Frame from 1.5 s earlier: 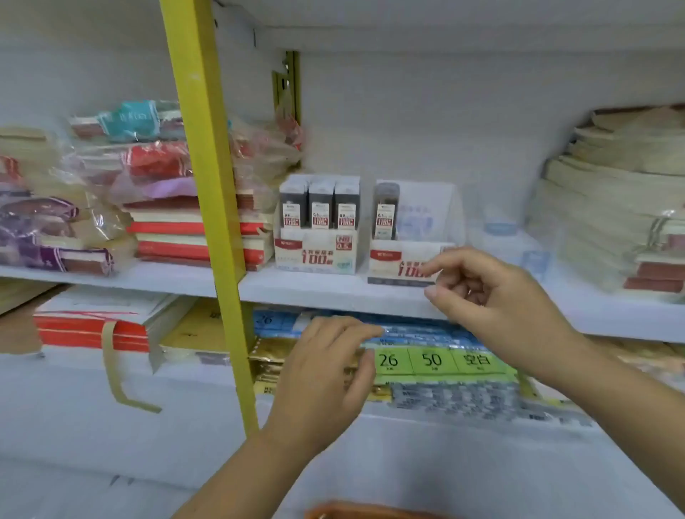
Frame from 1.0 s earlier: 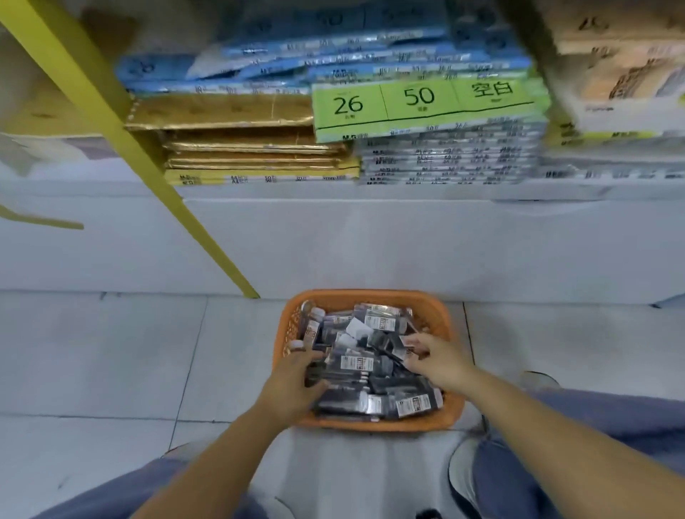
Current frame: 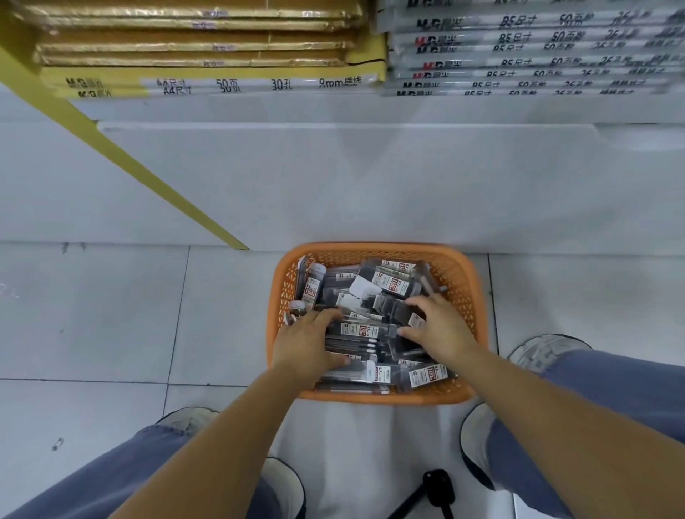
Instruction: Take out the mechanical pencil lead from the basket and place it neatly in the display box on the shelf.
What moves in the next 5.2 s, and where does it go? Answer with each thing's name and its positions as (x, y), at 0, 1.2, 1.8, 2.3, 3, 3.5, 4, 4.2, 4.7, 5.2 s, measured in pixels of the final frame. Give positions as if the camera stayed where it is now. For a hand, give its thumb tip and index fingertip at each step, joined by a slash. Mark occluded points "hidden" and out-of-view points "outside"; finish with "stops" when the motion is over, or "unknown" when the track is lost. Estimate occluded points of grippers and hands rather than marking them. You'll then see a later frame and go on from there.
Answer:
pencil lead case, 0.5 mm: hidden (403, 303) (393, 331) (446, 337) hidden hidden hidden hidden hidden hidden
pencil lead case, 0.5 mm: hidden (338, 301) (347, 299) (315, 251) hidden hidden hidden hidden hidden hidden
pencil lead case, 0.5 mm: hidden hidden (307, 287) (219, 228) hidden hidden hidden hidden hidden hidden
left hand: (350, 353)/(341, 310) (340, 311)/(336, 306) (350, 301)/(352, 282) (314, 251)/(316, 195) unknown
right hand: (395, 329)/(402, 300) (384, 273)/(384, 268) (367, 282)/(354, 264) (360, 223)/(321, 176) unknown

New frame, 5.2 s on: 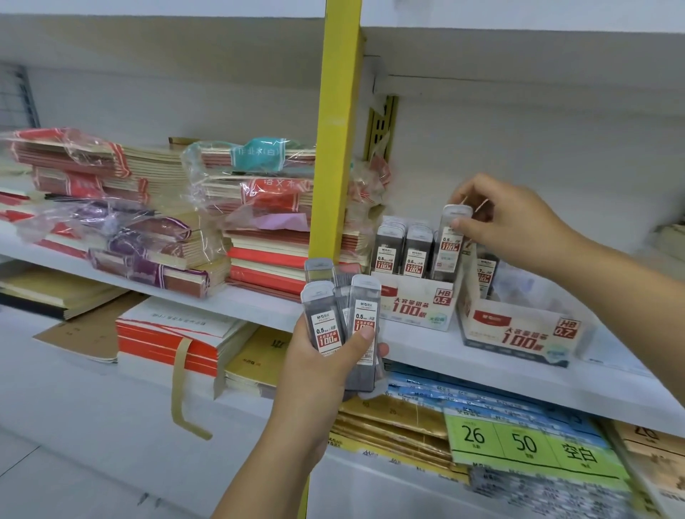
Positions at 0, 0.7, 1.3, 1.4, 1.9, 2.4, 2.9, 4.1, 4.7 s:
pencil lead case, 0.5 mm: (449, 242) (447, 261) stops
pencil lead case, 0.5 mm: (363, 332) (403, 345) (386, 254) stops
pencil lead case, 0.7 mm: hidden (390, 351) (324, 342) (322, 342) (356, 362) (444, 407) (418, 334) (497, 269) (541, 278)
pencil lead case, 0.7 mm: hidden hidden hidden hidden (343, 295) (365, 334) (337, 319) (411, 321) (483, 345)
pencil lead case, 0.5 mm: (325, 324) (347, 341) (295, 327) (294, 327) (315, 332) (332, 345) (310, 335) (380, 328) (404, 343)
left hand: (364, 326)/(350, 305) (407, 345)/(381, 315) (329, 323)/(320, 304) (329, 324)/(320, 304) (363, 334)/(350, 313) (383, 354)/(367, 322) (359, 337)/(339, 310) (419, 331)/(410, 310) (455, 347)/(442, 323)
right hand: (449, 220)/(449, 209) (401, 315)/(402, 304) (380, 239)/(390, 217) (381, 247)/(387, 224) (367, 305)/(365, 290) (399, 356)/(383, 323) (451, 320)/(444, 293) (495, 248)/(487, 230) (472, 305)/(458, 274)

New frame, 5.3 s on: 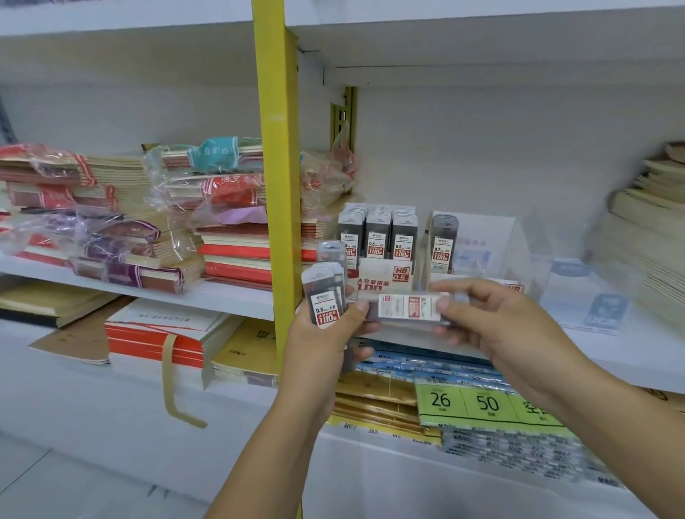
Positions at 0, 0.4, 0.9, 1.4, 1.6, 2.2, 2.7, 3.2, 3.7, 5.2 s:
pencil lead case, 0.7 mm: (409, 307) (469, 215) (442, 247) (440, 237) (440, 237) (440, 237) (440, 237) (440, 237) (440, 237) hidden
pencil lead case, 0.5 mm: (324, 303) (348, 313) (360, 321) (399, 321) (407, 317) (352, 224) (340, 243) (340, 243) hidden hidden
pencil lead case, 0.5 mm: hidden hidden hidden (376, 319) (373, 335) (292, 312) (313, 310) (359, 315) (345, 237) (348, 247)
pencil lead case, 0.7 mm: hidden hidden hidden (385, 269) (377, 272) (284, 255) (294, 283) (330, 300) (291, 307) (446, 249)
left hand: (364, 296)/(354, 287) (380, 305)/(378, 300) (384, 313)/(387, 299) (402, 325)/(408, 310) (379, 326)/(397, 308) (295, 302)/(295, 283) (312, 312)/(320, 293) (341, 323)/(350, 304) (287, 306)/(298, 293) (409, 319)/(395, 262)
right hand: (437, 308)/(427, 292) (468, 199)/(485, 186) (453, 219)/(445, 201) (408, 291)/(412, 291) (424, 283)/(425, 285) (353, 196)/(359, 189) (350, 229)/(342, 229) (362, 279)/(362, 267) (339, 215)/(341, 201) (453, 227)/(445, 216)

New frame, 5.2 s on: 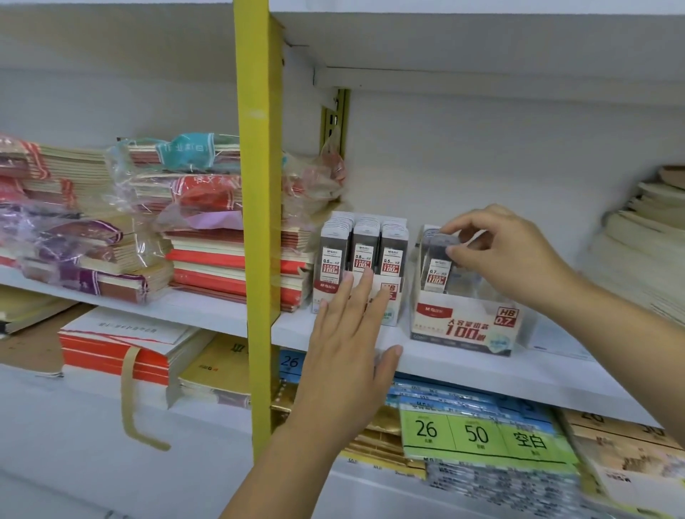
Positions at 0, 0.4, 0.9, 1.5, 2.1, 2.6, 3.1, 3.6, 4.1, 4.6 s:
pencil lead case, 0.7 mm: hidden hidden hidden hidden hidden hidden outside outside (420, 438) (441, 438)
pencil lead case, 0.7 mm: hidden hidden hidden hidden hidden hidden hidden (409, 452) (379, 375) (379, 391)
pencil lead case, 0.7 mm: hidden hidden hidden hidden hidden hidden hidden (381, 491) (367, 432) (338, 432)
left hand: (396, 341)/(383, 279) (397, 348)/(389, 289) outside outside outside outside outside (408, 496)/(403, 464) (382, 416)/(378, 387) (375, 413)/(372, 396)
right hand: (446, 242)/(437, 230) (455, 238)/(445, 214) outside outside outside outside outside outside/(411, 512) (415, 458)/(431, 429) (438, 435)/(445, 396)

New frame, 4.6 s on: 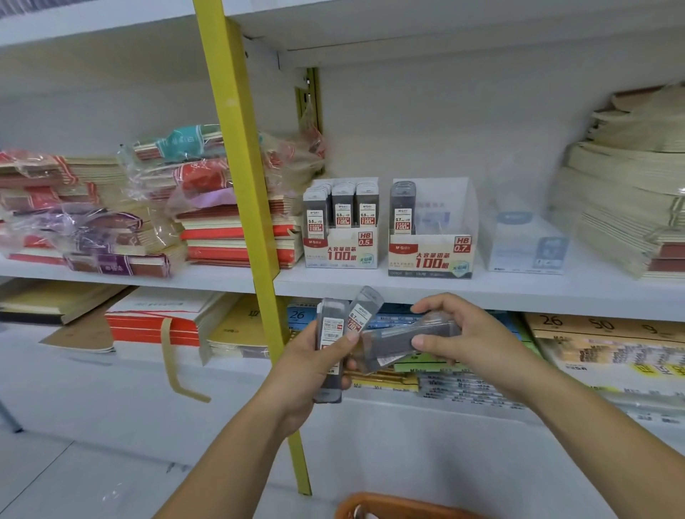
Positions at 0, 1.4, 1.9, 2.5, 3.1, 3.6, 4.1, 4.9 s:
pencil lead case, 0.7 mm: (409, 339) (409, 309) (437, 191) (402, 212) hidden hidden hidden hidden
pencil lead case, 0.7 mm: hidden (354, 309) (349, 262) (354, 253) (386, 219) (401, 198) (403, 212) (397, 208)
pencil lead case, 0.7 mm: (361, 315) (321, 299) (313, 258) (319, 249) (334, 250) (336, 251) (338, 250) (382, 258)
pencil lead case, 0.7 mm: (332, 348) (303, 346) (302, 306) (312, 293) (325, 294) (322, 296) (322, 296) (339, 300)
left hand: (357, 329)/(358, 321) (331, 328)/(314, 306) (330, 288)/(311, 270) (335, 275)/(320, 263) (348, 273)/(339, 260) (346, 272)/(337, 261) (346, 273)/(339, 260) (355, 272)/(364, 264)
right hand: (408, 338)/(409, 308) (421, 307)/(437, 281) (450, 184)/(468, 145) (398, 204)/(390, 185) (400, 195)/(405, 175) (401, 183)/(396, 164) (404, 200)/(395, 184) (393, 239)/(395, 215)

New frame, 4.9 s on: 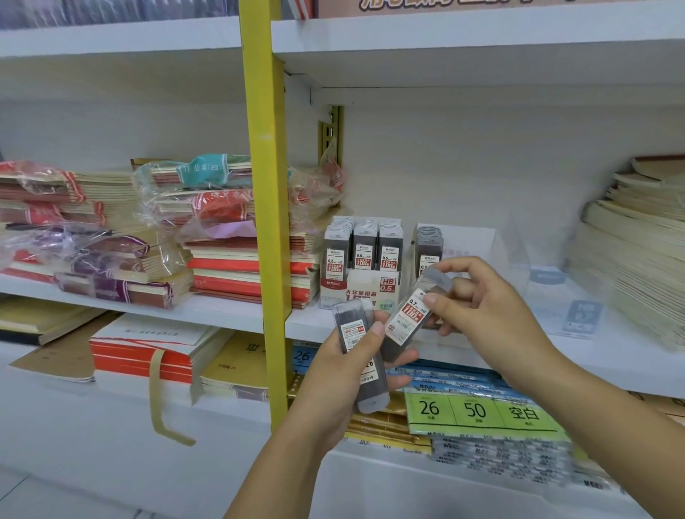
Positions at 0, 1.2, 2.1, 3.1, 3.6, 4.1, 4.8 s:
pencil lead case, 0.7 mm: (412, 312) (450, 259) (456, 251) hidden hidden hidden hidden
pencil lead case, 0.7 mm: (362, 354) (378, 332) (425, 310) (463, 243) (454, 259) (451, 253) (451, 253)
pencil lead case, 0.5 mm: hidden (357, 320) (369, 326) (371, 320) (372, 323) (397, 317) (426, 308)
left hand: (383, 327)/(389, 315) (382, 316)/(382, 305) (403, 329)/(395, 303) (379, 304)/(389, 288) (381, 304)/(391, 289) (405, 312)/(421, 300) (421, 334)/(417, 297)
right hand: (425, 293)/(430, 268) (447, 247)/(446, 222) (443, 297)/(439, 279) (455, 236)/(458, 204) (448, 251)/(445, 220) (411, 291)/(397, 270) (444, 283)/(441, 263)

